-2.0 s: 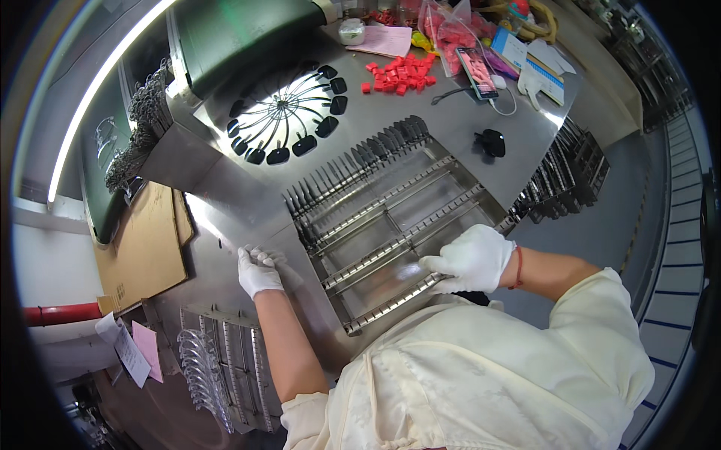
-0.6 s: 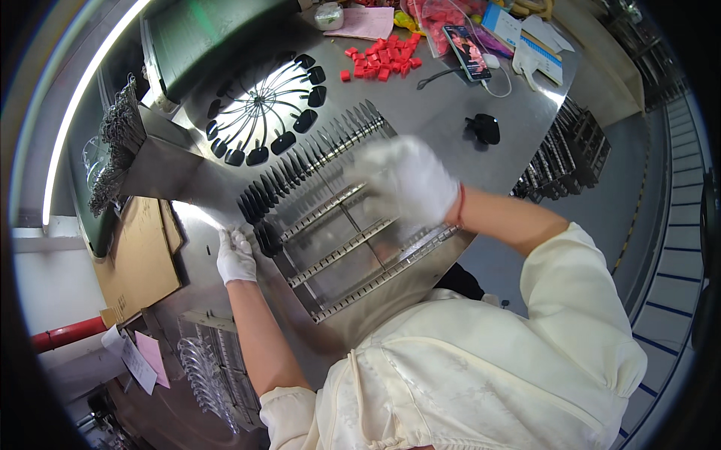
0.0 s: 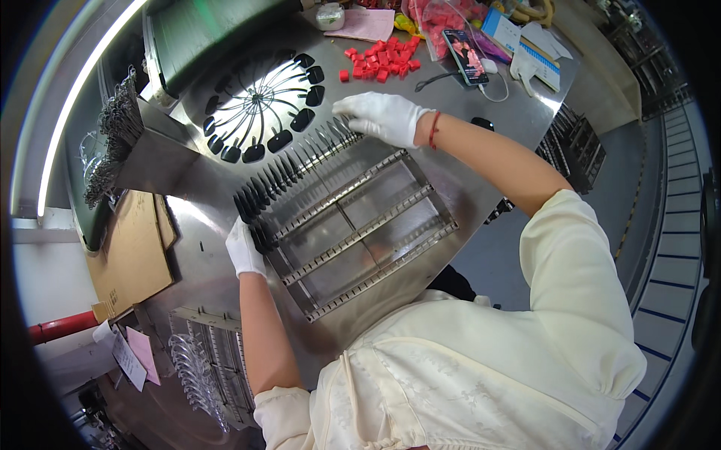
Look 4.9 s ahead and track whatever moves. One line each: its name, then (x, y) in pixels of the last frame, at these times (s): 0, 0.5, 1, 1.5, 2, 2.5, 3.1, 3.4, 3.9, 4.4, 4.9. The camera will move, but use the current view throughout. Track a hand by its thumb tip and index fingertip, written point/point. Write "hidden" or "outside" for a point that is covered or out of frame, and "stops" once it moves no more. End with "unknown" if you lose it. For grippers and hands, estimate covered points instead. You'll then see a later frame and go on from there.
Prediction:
stack of dark lenses: (482, 124) (482, 124) (466, 125) (373, 291) (352, 294) (346, 297) (317, 301) (325, 296) (324, 296) (312, 298) (285, 266)
left hand: (240, 213)/(250, 210) (246, 218)/(254, 225) (218, 239)/(225, 222) (373, 294)/(380, 262) (365, 299)/(382, 298) (359, 297)/(367, 282) (321, 287)/(323, 268) (332, 296)/(335, 281) (330, 294)/(331, 275) (323, 298)/(324, 273) (277, 252)/(263, 225)
right hand: (351, 129)/(340, 110) (463, 70)/(452, 58) (463, 128)/(461, 121) (372, 314)/(337, 279) (351, 315)/(327, 295) (364, 320)/(320, 283) (292, 239)/(272, 223) (304, 237)/(281, 227) (304, 240)/(282, 232) (350, 212)/(327, 191) (345, 224)/(306, 194)

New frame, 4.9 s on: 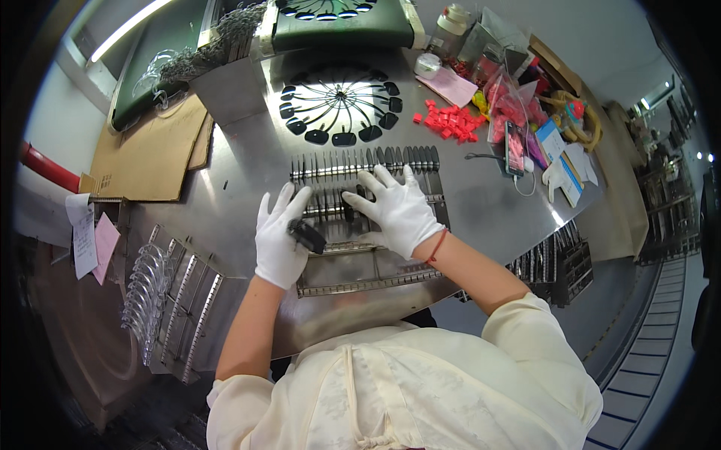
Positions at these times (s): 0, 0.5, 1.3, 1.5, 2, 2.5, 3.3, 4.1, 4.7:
stack of dark lenses: (306, 236) (385, 263) (395, 200) (407, 201) (417, 200) (397, 201) (397, 201) hidden hidden
wheel of dark lenses on spokes: (327, 6) (327, 6) (327, 6) (327, 6) (327, 6) (327, 6) (328, 27) (328, 99) (331, 101)
left hand: (303, 222)/(308, 192) (381, 285)/(396, 284) (366, 234)/(369, 196) (351, 231)/(356, 193) (367, 230)/(375, 188) (324, 248)/(329, 200) (347, 249)/(332, 192) (262, 280)/(229, 242) (225, 337)/(207, 323)
right hand: (368, 231)/(353, 189) (378, 290)/(371, 243) (395, 221)/(382, 203) (408, 222)/(397, 200) (425, 221)/(418, 185) (461, 141)/(460, 129) (345, 50)/(347, 54) (349, 108)/(356, 108) (135, 149)/(139, 128)

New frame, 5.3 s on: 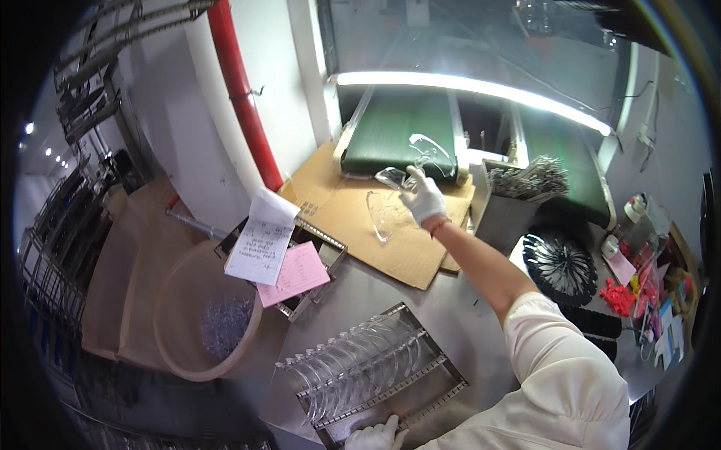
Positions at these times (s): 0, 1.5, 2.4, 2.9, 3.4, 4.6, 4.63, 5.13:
clear curved visor lens: (397, 178) (304, 408) (351, 442) (344, 446) stops
clear curved visor lens: (379, 214) (379, 214) (379, 214) (379, 214) (379, 214) (267, 435) (268, 436) (381, 443)
clear curved visor lens: (430, 150) (430, 150) (430, 150) (430, 150) (413, 197) (361, 443) stops
left hand: (406, 431)/(396, 418) (321, 409)/(329, 406) (210, 413)/(229, 398) (334, 437)/(344, 413) (320, 437)/(333, 419) outside outside (335, 445)/(344, 449)
right hand: (400, 197)/(410, 170) (402, 313)/(418, 316) (348, 433)/(365, 430) (372, 277)/(371, 286) (399, 205)/(420, 196) (356, 431)/(378, 426) (353, 430)/(376, 424) (385, 427)/outside

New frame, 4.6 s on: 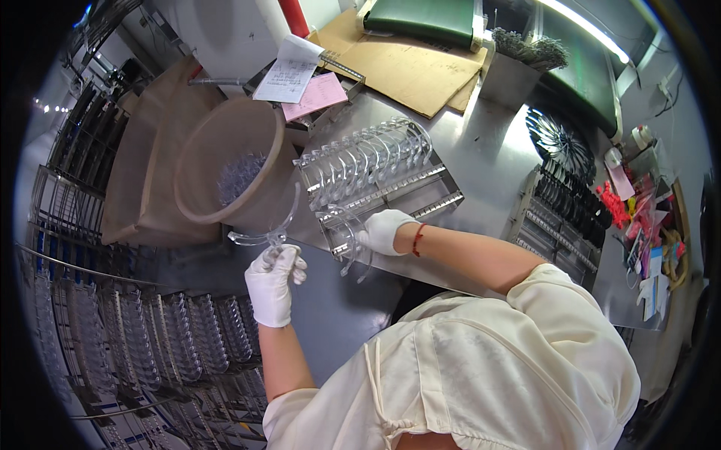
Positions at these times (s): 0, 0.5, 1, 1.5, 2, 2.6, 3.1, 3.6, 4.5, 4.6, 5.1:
clear curved visor lens: (276, 225) (379, 228) (395, 242) (372, 243) stops
thin hooked metal rod: hidden hidden hidden hidden (519, 48) outside (253, 214) (250, 216) (296, 212) stops
left hand: (292, 248)/(296, 250) (336, 230)/(344, 242) (210, 190)/(227, 185) (277, 159)/(267, 141) (343, 158)/(326, 138) (310, 131)/(282, 105) (246, 206)/(257, 200) (241, 211)/(254, 207) (275, 213)/(288, 211) (277, 209)/(290, 210) (288, 207)/(302, 211)
right hand: (355, 236)/(376, 238) (385, 195)/(375, 232) (391, 213)/(394, 213) (354, 204)/(381, 215) (513, 53)/(517, 49) outside (294, 160)/(283, 134) (321, 184)/(299, 156) (317, 181)/(296, 157) stops

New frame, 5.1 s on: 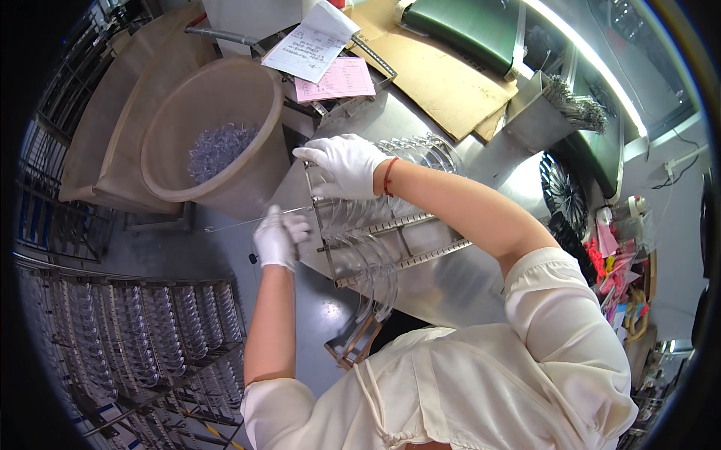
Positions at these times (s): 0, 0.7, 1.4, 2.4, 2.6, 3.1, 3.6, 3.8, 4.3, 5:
metal rack of clear lenses: (389, 214) (380, 218) (363, 220) (358, 210) (357, 210) (361, 205) (339, 191) (327, 187) (378, 190) (378, 190)
thin hooked metal rod: (282, 213) (273, 199) (279, 177) (276, 183) (279, 178) hidden hidden hidden hidden hidden
left hand: (275, 204)/(291, 212) (273, 201)/(290, 209) (254, 204)/(266, 206) (279, 213)/(278, 209) (275, 199)/(287, 208) (300, 210)/(283, 205) (278, 200)/(275, 198) (275, 197)/(273, 200) (319, 153)/(311, 137) (481, 238)/(480, 219)
right hand: (318, 190)/(300, 150) (359, 164)/(354, 130) (388, 145)/(392, 124) (395, 130)/(398, 118) (397, 127)/(401, 116) (439, 164)/(439, 157) (428, 158)/(429, 151) (444, 144)/(442, 144) (559, 204)/(559, 202) (552, 203)/(552, 202)

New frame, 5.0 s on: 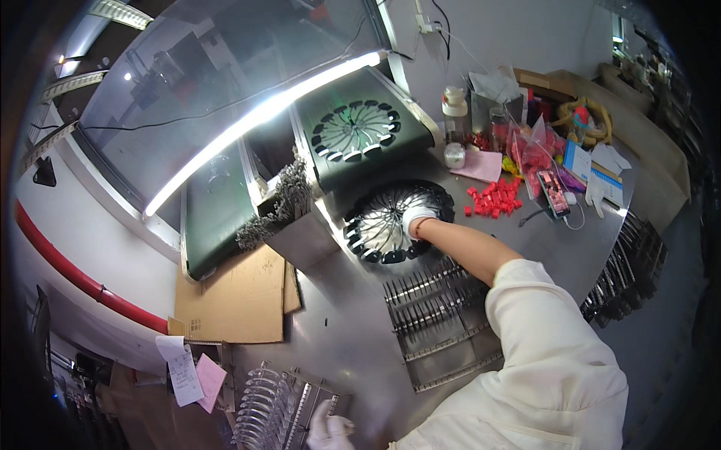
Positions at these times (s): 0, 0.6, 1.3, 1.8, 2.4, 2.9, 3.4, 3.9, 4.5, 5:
wheel of dark lenses on spokes: (397, 223) (376, 149) (357, 351) (315, 438) (334, 435) (415, 438) (361, 436) (352, 418) (396, 424) (358, 415)
wheel of dark lenses on spokes: (397, 216) (376, 142) (356, 340) (317, 429) (336, 430) (423, 432) (366, 429) (357, 411) (403, 418) (363, 408)
left hand: (324, 416)/(318, 400) (403, 379)/(400, 370) (392, 356)/(372, 326) outside/(294, 394) outside/(396, 432) (408, 434)/(416, 418) outside/(401, 401) outside/(388, 394) (386, 434)/(397, 382) (389, 439)/(383, 383)
right hand: (410, 228)/(411, 223) (399, 153)/(400, 156) (411, 356)/(409, 348) (399, 387)/(387, 368) (478, 390)/(477, 394) (440, 384)/(432, 386) (454, 337)/(445, 337) (467, 347)/(459, 350) (463, 387)/(460, 381) (450, 334)/(442, 316)

